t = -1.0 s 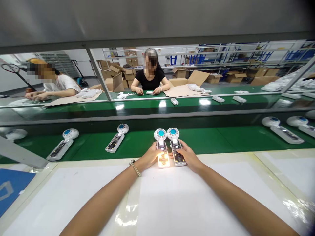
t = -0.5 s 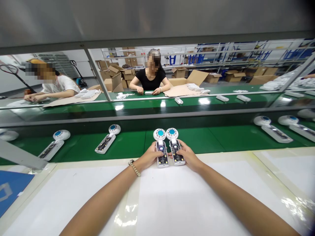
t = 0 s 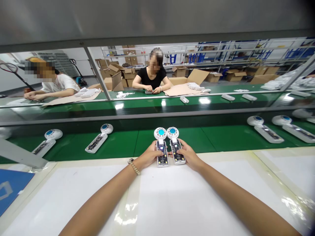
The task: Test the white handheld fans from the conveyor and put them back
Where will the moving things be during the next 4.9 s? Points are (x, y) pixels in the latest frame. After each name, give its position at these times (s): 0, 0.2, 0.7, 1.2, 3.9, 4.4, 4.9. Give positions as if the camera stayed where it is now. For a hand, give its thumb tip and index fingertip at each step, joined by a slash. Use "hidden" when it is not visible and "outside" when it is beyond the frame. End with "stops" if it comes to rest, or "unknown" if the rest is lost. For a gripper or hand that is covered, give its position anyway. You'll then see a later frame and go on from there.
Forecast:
white handheld fan: (161, 149) (161, 150) (162, 150) (155, 158) (141, 138) (83, 157) (12, 194)
white handheld fan: (176, 148) (176, 148) (176, 148) (187, 154) (149, 140) (93, 158) (20, 191)
left hand: (165, 155)/(163, 143) (165, 154)/(163, 143) (165, 154)/(163, 143) (155, 137)/(164, 152) (156, 149)/(144, 143) (92, 169)/(86, 165) (83, 170)/(76, 165)
right hand: (176, 151)/(175, 139) (176, 151)/(175, 139) (176, 151)/(175, 139) (191, 134)/(181, 146) unknown

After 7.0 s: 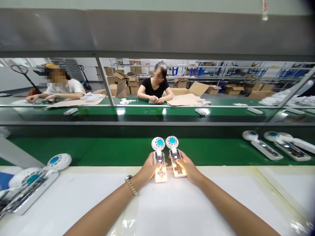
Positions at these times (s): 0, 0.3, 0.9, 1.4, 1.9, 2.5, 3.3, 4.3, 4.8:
white handheld fan: (176, 159) (176, 158) (176, 159) (175, 160) (175, 160) (184, 181) (47, 206) stops
white handheld fan: (159, 161) (159, 161) (159, 161) (159, 162) (159, 163) (151, 181) (48, 199) (39, 190) (39, 190)
white handheld fan: (263, 147) (263, 147) (263, 147) (263, 147) (263, 147) (263, 147) (263, 147) (263, 147) (195, 148)
white handheld fan: (288, 147) (288, 147) (288, 147) (288, 147) (288, 147) (288, 147) (288, 147) (221, 146) (218, 145)
left hand: (163, 164)/(161, 154) (164, 163)/(161, 154) (165, 166)/(161, 155) (163, 167)/(161, 156) (163, 167)/(161, 155) (155, 152)/(164, 168) (58, 164)/(54, 159) (104, 175)/(104, 164) (190, 148)/(185, 146)
right hand: (175, 158)/(174, 151) (175, 158)/(175, 150) (174, 163)/(173, 150) (174, 162)/(174, 151) (175, 162)/(174, 151) (187, 153)/(176, 170) (89, 199)/(92, 188) (214, 145)/(215, 146) (208, 145)/(204, 146)

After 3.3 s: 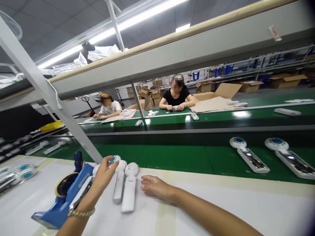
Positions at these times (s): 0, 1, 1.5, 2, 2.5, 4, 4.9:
white handheld fan: (119, 182) (114, 176) stops
white handheld fan: (250, 157) (250, 157) (226, 152) (192, 154) (179, 163) stops
white handheld fan: (291, 159) (263, 154) (250, 151) (240, 158) (224, 165) stops
left hand: (121, 160)/(117, 157) (146, 174)/(144, 165) (225, 155)/(219, 153) (185, 155)/(183, 151) (179, 165)/(177, 159) stops
right hand: (141, 188)/(140, 181) (259, 154)/(261, 155) (249, 152)/(243, 154) (235, 158)/(231, 156) (223, 165)/(219, 160) (222, 166)/(220, 160) (224, 167)/(220, 158)

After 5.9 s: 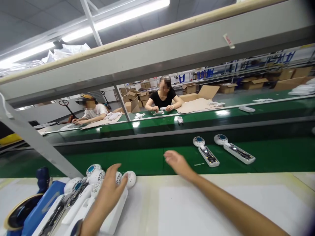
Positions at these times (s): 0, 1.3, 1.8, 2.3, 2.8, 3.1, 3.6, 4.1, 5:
white handheld fan: (206, 152) (181, 161) (179, 161) (180, 161) (180, 162) (179, 162) (179, 161) (177, 159) (142, 186)
white handheld fan: (235, 149) (193, 159) (193, 161) (193, 161) (193, 161) (193, 161) (193, 161) (194, 166) (155, 192)
left hand: (127, 174)/(122, 165) (183, 165)/(179, 157) (183, 165)/(180, 156) (183, 166)/(180, 157) (184, 169)/(180, 157) (184, 169)/(180, 158) (184, 169)/(180, 158) (182, 162)/(182, 158) (144, 188)/(139, 180)
right hand: (169, 158)/(168, 153) (193, 161)/(191, 154) (192, 161)/(190, 154) (193, 163)/(191, 154) (193, 165)/(191, 155) (193, 165)/(191, 154) (193, 165)/(191, 155) (195, 164)/(190, 159) (154, 211)/(154, 182)

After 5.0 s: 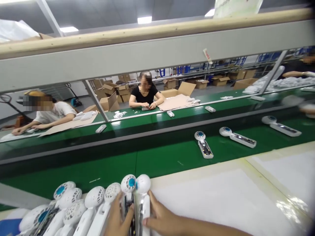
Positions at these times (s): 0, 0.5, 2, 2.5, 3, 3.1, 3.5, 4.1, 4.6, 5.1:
white handheld fan: (143, 205) (144, 235) stops
white handheld fan: (204, 146) (204, 146) (161, 181) (165, 183) (166, 186) stops
white handheld fan: (238, 138) hidden (178, 173) (178, 174) (179, 175) (179, 174) (178, 176) stops
left hand: (131, 202)/(124, 193) (166, 175)/(165, 169) (164, 177)/(160, 170) (169, 189)/(164, 175) (168, 191)/(164, 176) (168, 191)/(164, 176) (168, 189)/(162, 175) (168, 197)/(163, 177) stops

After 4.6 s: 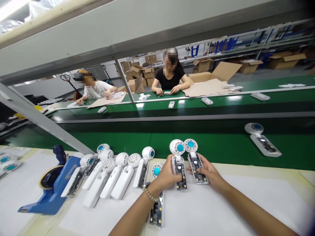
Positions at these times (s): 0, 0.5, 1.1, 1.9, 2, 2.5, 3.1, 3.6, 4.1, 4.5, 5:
white handheld fan: (157, 198) (157, 198) (157, 198) (155, 197) (153, 192) (145, 180) (132, 177) (132, 174) stops
white handheld fan: (179, 167) (179, 167) (179, 193) (143, 163) stops
white handheld fan: (195, 163) (195, 163) (211, 196) (195, 196) (191, 193) (167, 176) (154, 175) stops
white handheld fan: (262, 141) (262, 141) (262, 141) (262, 141) (262, 141) (262, 141) (262, 141) (262, 141) (179, 139) (182, 141) (183, 179)
white handheld fan: hidden hidden outside outside outside outside outside (266, 148) (250, 145) (232, 145) (206, 164)
left hand: (182, 176)/(180, 159) (182, 176)/(180, 158) (184, 170)/(188, 177) (158, 218)/(155, 197) (156, 212)/(154, 192) (145, 197)/(141, 177) (134, 190)/(128, 174) (156, 173)/(153, 160) (182, 141)/(174, 138) (188, 141)/(182, 138) (184, 176)/(181, 168)
right hand: (196, 168)/(194, 154) (197, 168)/(194, 153) (209, 165)/(195, 179) (199, 195)/(196, 176) (195, 192)/(192, 173) (169, 177)/(171, 159) (155, 178)/(158, 160) (196, 141)/(200, 134) (253, 139)/(253, 143) (224, 141)/(231, 147) (202, 157)/(196, 151)

